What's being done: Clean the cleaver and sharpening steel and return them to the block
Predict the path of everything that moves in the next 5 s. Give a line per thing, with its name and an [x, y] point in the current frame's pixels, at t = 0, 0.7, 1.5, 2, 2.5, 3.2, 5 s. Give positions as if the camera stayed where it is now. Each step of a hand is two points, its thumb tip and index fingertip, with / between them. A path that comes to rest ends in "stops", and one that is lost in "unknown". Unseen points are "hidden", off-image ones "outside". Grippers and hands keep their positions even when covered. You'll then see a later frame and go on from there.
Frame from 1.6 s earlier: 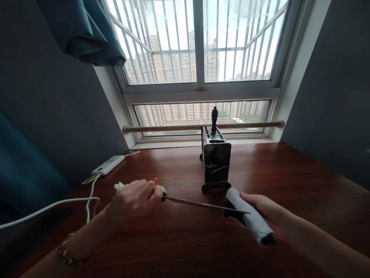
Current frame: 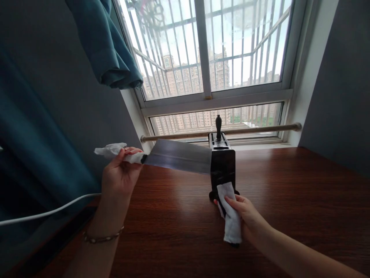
cleaver with white-wrapped handle: [162, 155] [180, 119] [187, 117] [207, 109] [212, 131] [212, 127] [212, 127]
black and white cloth: [230, 213] [224, 231] [224, 231] [226, 225] [225, 225] [235, 226] [249, 213]
sharpening steel with black handle: [219, 131] [219, 131] [219, 131] [219, 131] [219, 131] [219, 131] [235, 38]
left hand: [127, 150]/[123, 151] [166, 114]/[160, 114] [178, 102]/[172, 103] [211, 93]/[210, 94] [217, 117]/[217, 124] [212, 130]/[209, 131] [231, 250]/[218, 249]
right hand: [223, 197]/[220, 196] [215, 216]/[214, 216] [215, 214]/[214, 213] [217, 210]/[215, 209] [217, 211]/[216, 208] [247, 229]/[239, 228] outside

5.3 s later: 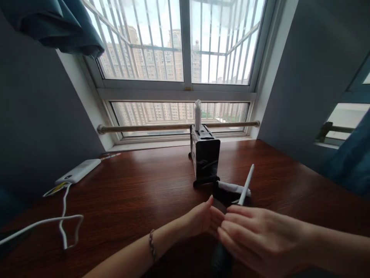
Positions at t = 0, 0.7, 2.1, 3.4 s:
black and white cloth: [232, 192] [231, 189] [237, 182] [253, 165]
sharpening steel with black handle: [240, 204] [218, 196] [231, 191] [228, 189]
left hand: [214, 197]/[226, 227] [220, 209]/[221, 208] [229, 194]/[228, 207] [224, 199]/[220, 204]
right hand: [236, 239]/[220, 234] [234, 200]/[230, 194] [237, 182]/[234, 180] [253, 166]/[256, 164]

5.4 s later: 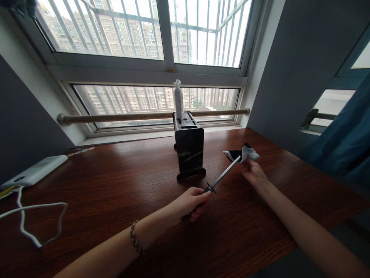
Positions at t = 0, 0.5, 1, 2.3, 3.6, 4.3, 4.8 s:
black and white cloth: [244, 154] [230, 164] [228, 167] [237, 158] [244, 156] stops
left hand: [212, 192]/[205, 201] [211, 193]/[204, 202] [206, 187]/[206, 189] [212, 189]/[209, 195] [210, 193]/[208, 202] [206, 197]/[202, 199] [205, 195]/[202, 198]
right hand: [244, 154]/[247, 153] [229, 169]/[228, 163] [226, 172]/[226, 165] [234, 162]/[236, 157] [242, 156]/[244, 155] stops

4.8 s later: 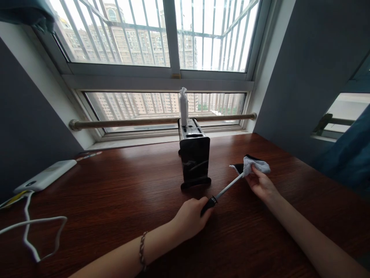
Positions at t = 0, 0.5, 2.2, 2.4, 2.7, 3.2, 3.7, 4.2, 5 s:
black and white cloth: [252, 165] [253, 166] [251, 168] [240, 174] [227, 188] [230, 186] [228, 189] [229, 188] [234, 181]
sharpening steel with black handle: [219, 196] [219, 196] [218, 196] [218, 196] [214, 204] [216, 200] [215, 203] [215, 202] [222, 195]
left hand: [211, 208]/[208, 210] [212, 208]/[208, 211] [212, 208]/[208, 213] [212, 207]/[208, 212] [214, 211]/[210, 215] [214, 199]/[215, 215] [218, 210]/[215, 209] [216, 201]/[217, 214] [217, 203]/[214, 211]
right hand: [251, 166]/[253, 164] [251, 166]/[253, 164] [249, 167]/[251, 165] [238, 177]/[237, 173] [225, 197]/[222, 187] [228, 191]/[226, 184] [225, 199]/[223, 188] [225, 197]/[222, 187] [233, 182]/[233, 175]

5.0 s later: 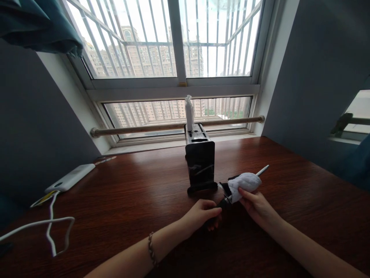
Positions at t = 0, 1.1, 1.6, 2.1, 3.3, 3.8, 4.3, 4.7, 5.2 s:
black and white cloth: [241, 185] [272, 168] [263, 170] [253, 173] [244, 207] [248, 206] [245, 207] [246, 209] [248, 209]
sharpening steel with black handle: [228, 200] [230, 196] [228, 197] [226, 195] [239, 209] [233, 199] [223, 197] [227, 191] [228, 190]
left hand: [224, 208]/[221, 217] [219, 207]/[213, 211] [215, 204]/[213, 215] [215, 203]/[214, 213] [219, 211]/[216, 226] [216, 206]/[215, 216] [220, 207]/[215, 209] [217, 206]/[214, 209] [214, 204]/[214, 211]
right hand: [240, 187]/[240, 180] [272, 166]/[274, 165] unknown

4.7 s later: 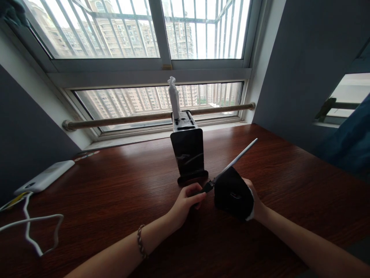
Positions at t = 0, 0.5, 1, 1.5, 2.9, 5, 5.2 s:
black and white cloth: [234, 195] [235, 195] [236, 187] [243, 170] [262, 156] [275, 153] [242, 179]
sharpening steel with black handle: [216, 179] [217, 178] [218, 181] [218, 181] [220, 185] [215, 200] [211, 196]
left hand: [206, 194]/[203, 197] [203, 192]/[203, 198] [204, 193]/[204, 201] [206, 190]/[205, 202] [210, 196]/[205, 200] [198, 234]/[197, 273] [196, 233]/[196, 268]
right hand: [226, 191]/[229, 195] [226, 191]/[227, 194] [228, 179]/[221, 179] [236, 167]/[236, 164] [258, 151]/[261, 150] [267, 150]/[265, 145] [248, 167]/[242, 169]

